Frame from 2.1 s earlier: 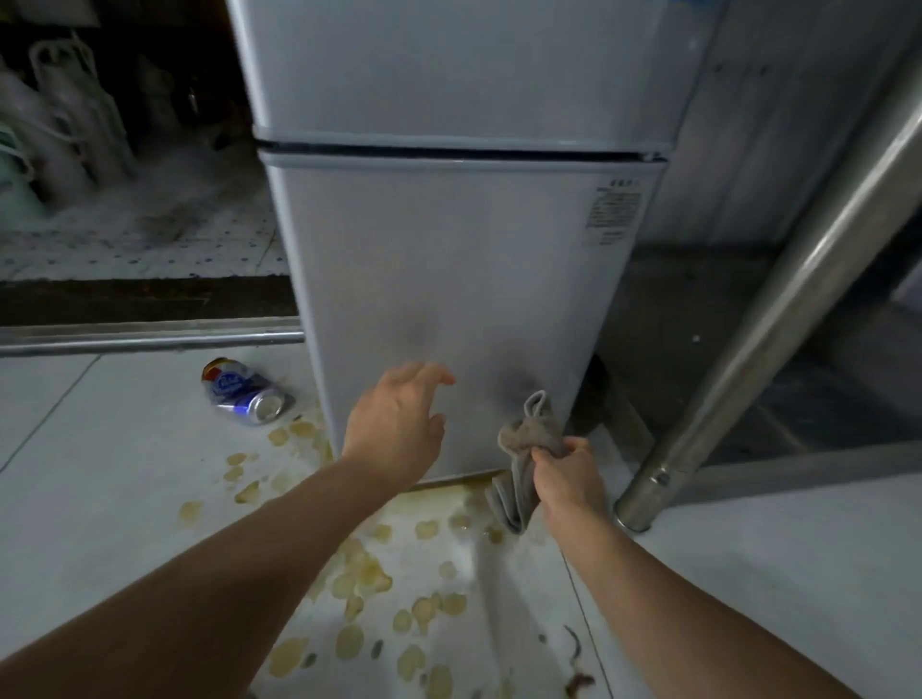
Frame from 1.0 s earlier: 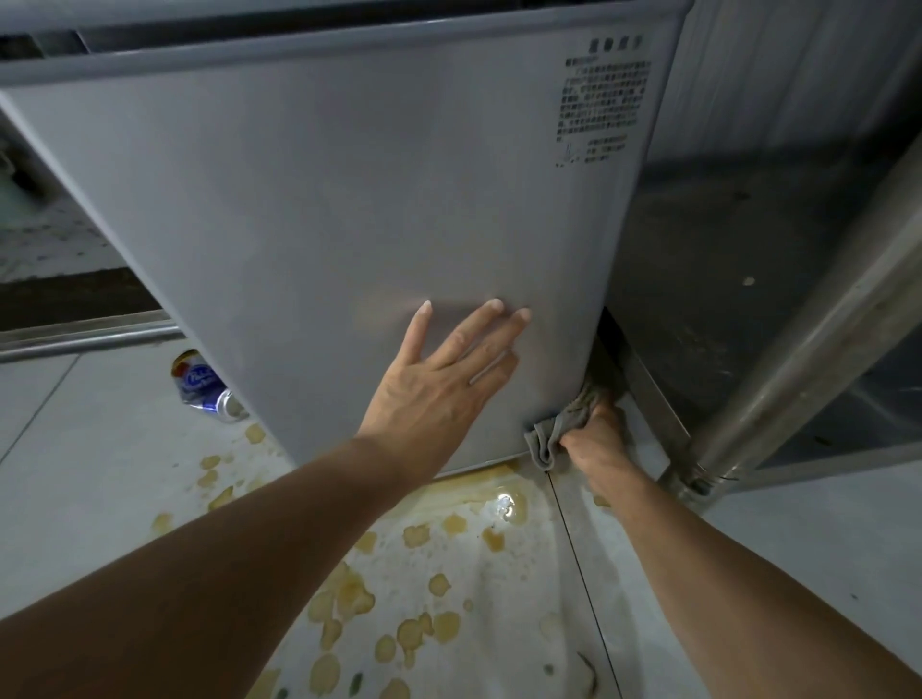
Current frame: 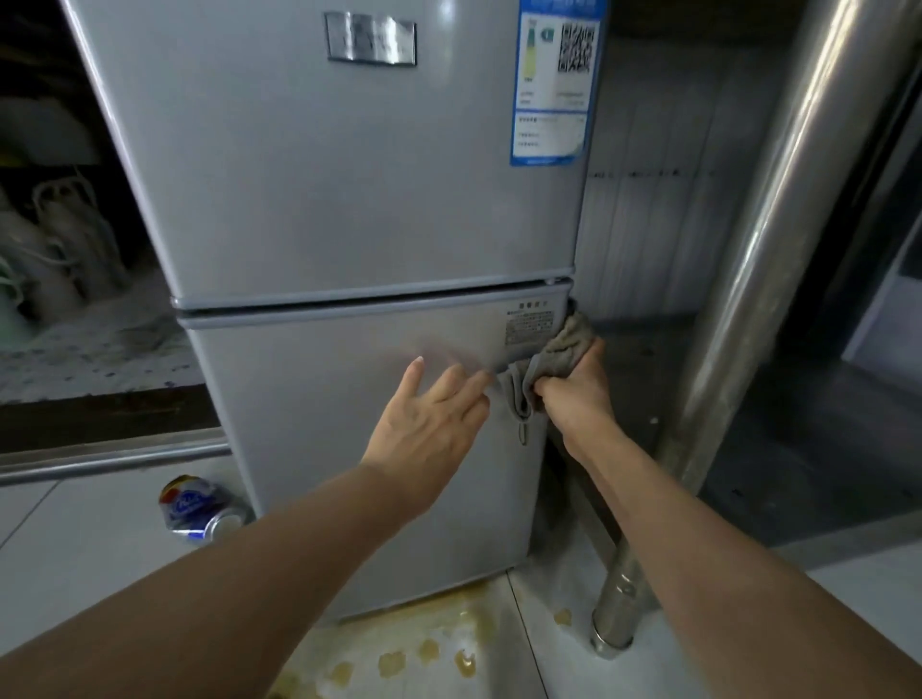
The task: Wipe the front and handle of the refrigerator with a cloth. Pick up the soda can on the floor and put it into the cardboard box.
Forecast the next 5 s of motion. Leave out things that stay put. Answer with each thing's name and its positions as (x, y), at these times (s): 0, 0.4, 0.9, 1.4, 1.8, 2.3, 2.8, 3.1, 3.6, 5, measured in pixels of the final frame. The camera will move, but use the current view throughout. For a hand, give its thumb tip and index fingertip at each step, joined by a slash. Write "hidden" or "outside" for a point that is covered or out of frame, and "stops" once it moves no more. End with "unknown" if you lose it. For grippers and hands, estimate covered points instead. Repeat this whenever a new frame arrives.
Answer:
gray cloth: (549, 363) (558, 287) (564, 219) (591, 54) (568, 34) outside outside outside outside outside
left hand: (447, 439)/(491, 380) (453, 218)/(524, 116) (447, 140)/outside (438, 126)/outside (418, 94)/outside outside outside outside unknown
right hand: (533, 365)/(562, 333) (550, 299)/(576, 253) (553, 226)/(585, 161) (574, 65)/outside (562, 47)/outside outside outside outside outside outside

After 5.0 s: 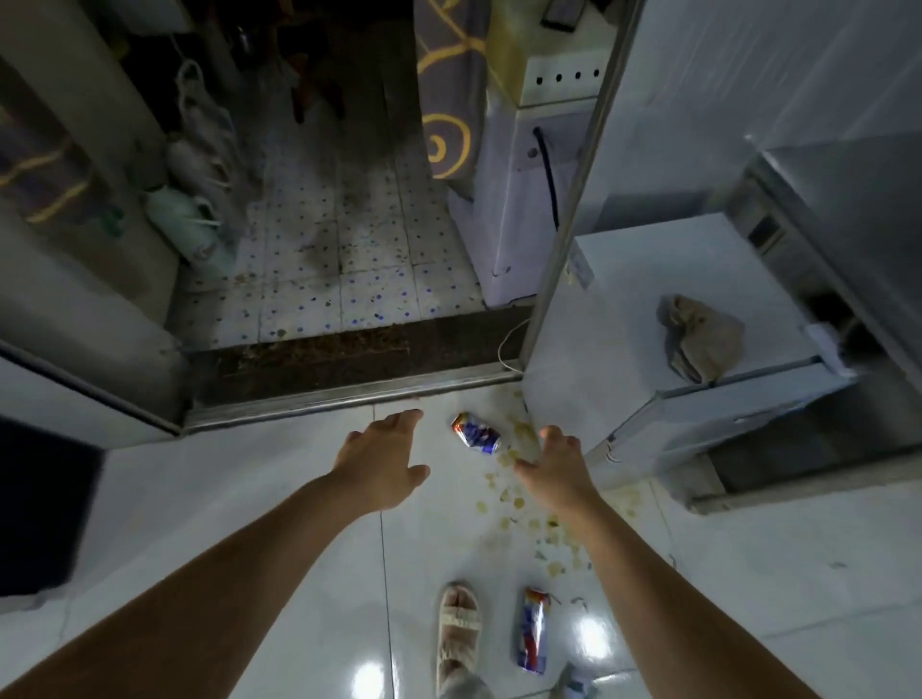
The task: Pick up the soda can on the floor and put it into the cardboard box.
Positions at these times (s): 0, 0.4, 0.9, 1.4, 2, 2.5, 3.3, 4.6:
crushed blue Pabst can: (475, 432) (475, 432) (475, 432) (481, 436) (474, 445) (474, 482) (505, 586) outside
tall intact blue Pabst can: (534, 630) (534, 630) (534, 630) (534, 630) (534, 630) (534, 630) (535, 624) outside
left hand: (430, 461)/(421, 401) (454, 408)/(458, 372) (453, 424)/(470, 400) (465, 452)/(485, 429) (466, 444)/(475, 439) (466, 478)/(473, 471) (506, 585)/(507, 576) outside
right hand: (515, 460)/(545, 431) (502, 427)/(527, 412) (475, 446)/(503, 446) (478, 475)/(500, 475) (479, 488)/(502, 488) (488, 537)/(514, 545) (521, 638)/(556, 644) outside

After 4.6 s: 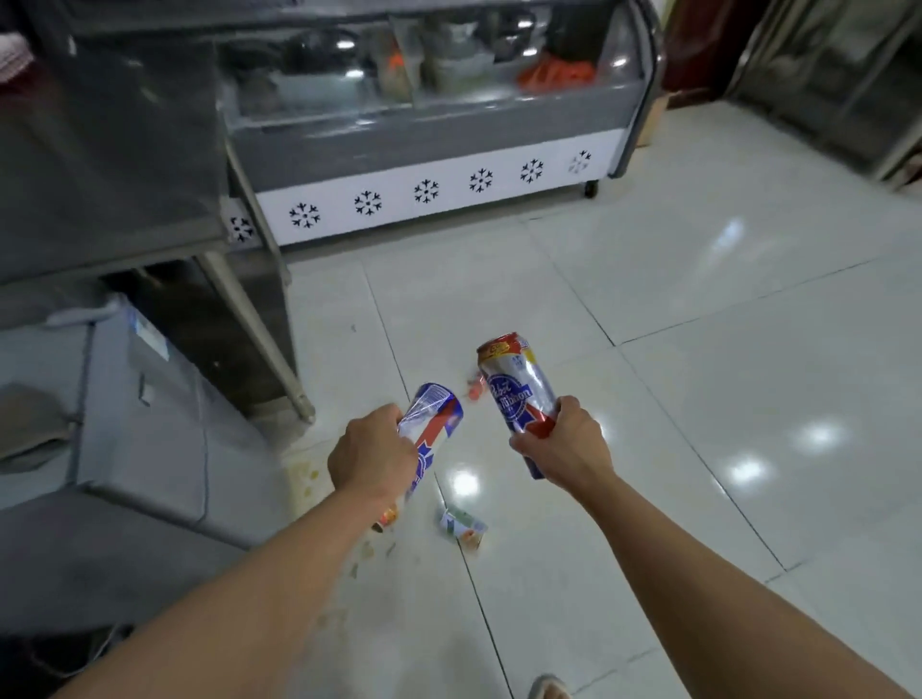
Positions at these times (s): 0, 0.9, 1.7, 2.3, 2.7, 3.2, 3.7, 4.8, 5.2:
crushed blue Pabst can: (419, 444) (778, 166) (906, 13) (886, 6) outside outside outside outside (673, 15)
tall intact blue Pabst can: (521, 401) outside outside outside outside outside outside outside (691, 2)
left hand: (399, 433)/(397, 433) (806, 120)/(792, 119) outside outside outside outside outside outside outside
right hand: (509, 435)/(547, 410) outside outside outside outside outside outside outside outside/(696, 2)

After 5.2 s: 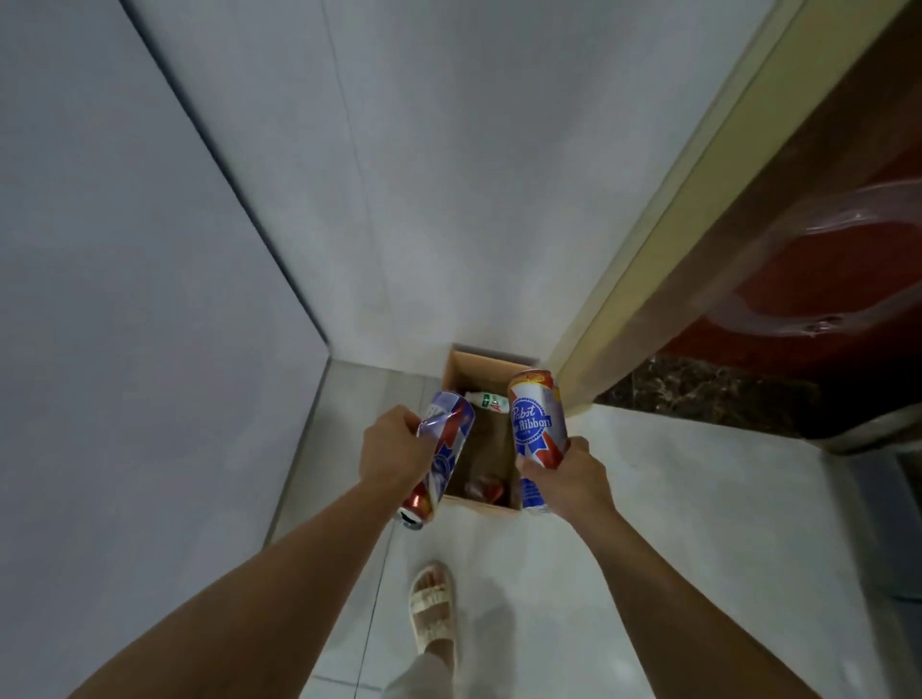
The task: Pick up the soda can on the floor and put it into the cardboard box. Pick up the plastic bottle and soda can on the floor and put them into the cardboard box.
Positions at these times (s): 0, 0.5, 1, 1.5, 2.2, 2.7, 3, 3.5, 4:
crushed blue Pabst can: (438, 457) (458, 440) (458, 453) (452, 447) (452, 447) (452, 447) (452, 447) (452, 447) hidden
tall intact blue Pabst can: (539, 437) (509, 441) (486, 463) (487, 462) (487, 462) (487, 462) hidden hidden hidden
left hand: (431, 422)/(422, 427) (456, 415)/(450, 417) (460, 446)/(455, 441) (464, 447)/(457, 439) (461, 422)/(444, 403) (451, 549)/(410, 515) outside unknown
right hand: (516, 456)/(557, 444) (493, 445)/(520, 445) (475, 462)/(496, 462) (476, 462)/(496, 459) (503, 430)/(533, 415) (527, 542)/(556, 489) outside/(514, 623) outside unknown

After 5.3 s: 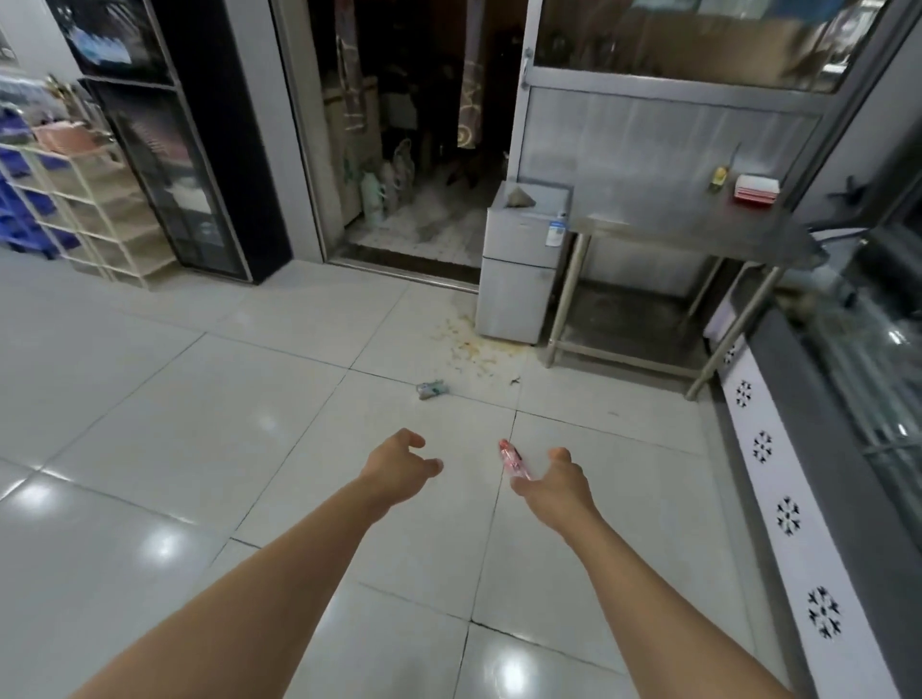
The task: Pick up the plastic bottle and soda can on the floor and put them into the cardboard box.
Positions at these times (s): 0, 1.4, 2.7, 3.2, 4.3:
pink plastic bottle: (513, 461) (513, 461) (509, 451) (500, 385) (452, 381)
left hand: (440, 459)/(425, 444) (496, 343)/(494, 343) (487, 427)/(486, 423) (475, 369)/(472, 367) (431, 379)/(428, 373)
right hand: (511, 474)/(546, 453) (515, 358)/(535, 365) (503, 453)/(520, 453) (492, 380)/(508, 385) (444, 376)/(456, 382)

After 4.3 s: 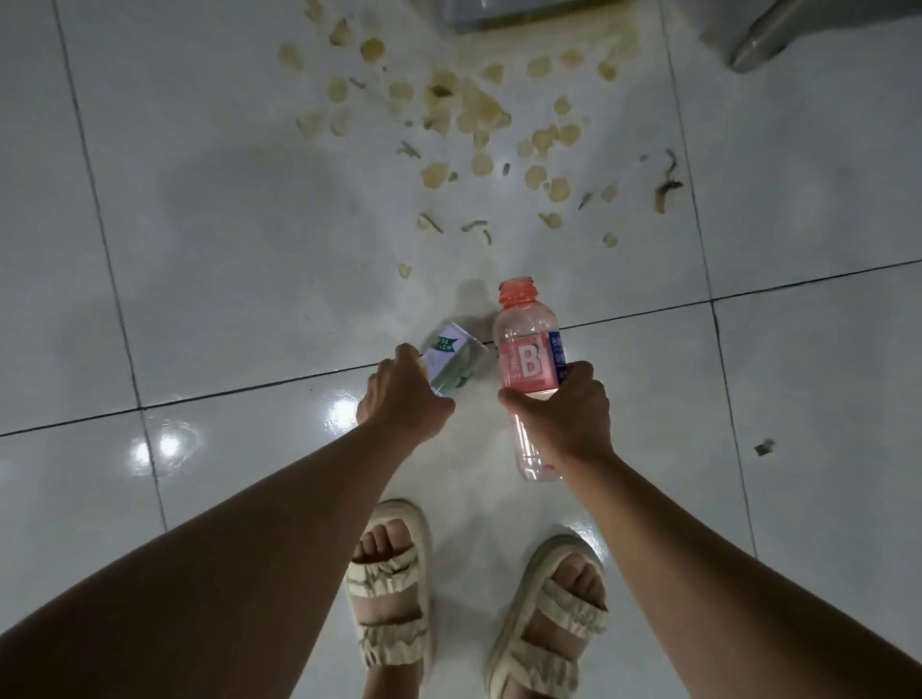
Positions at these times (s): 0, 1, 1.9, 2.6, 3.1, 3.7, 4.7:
green and white drink can: (444, 365) (445, 338) hidden hidden hidden hidden hidden
pink plastic bottle: (532, 378) (603, 366) hidden hidden hidden hidden hidden
left hand: (450, 401)/(417, 362) (474, 386)/(419, 326) unknown
right hand: (503, 389)/(551, 375) (563, 374)/(625, 356) unknown

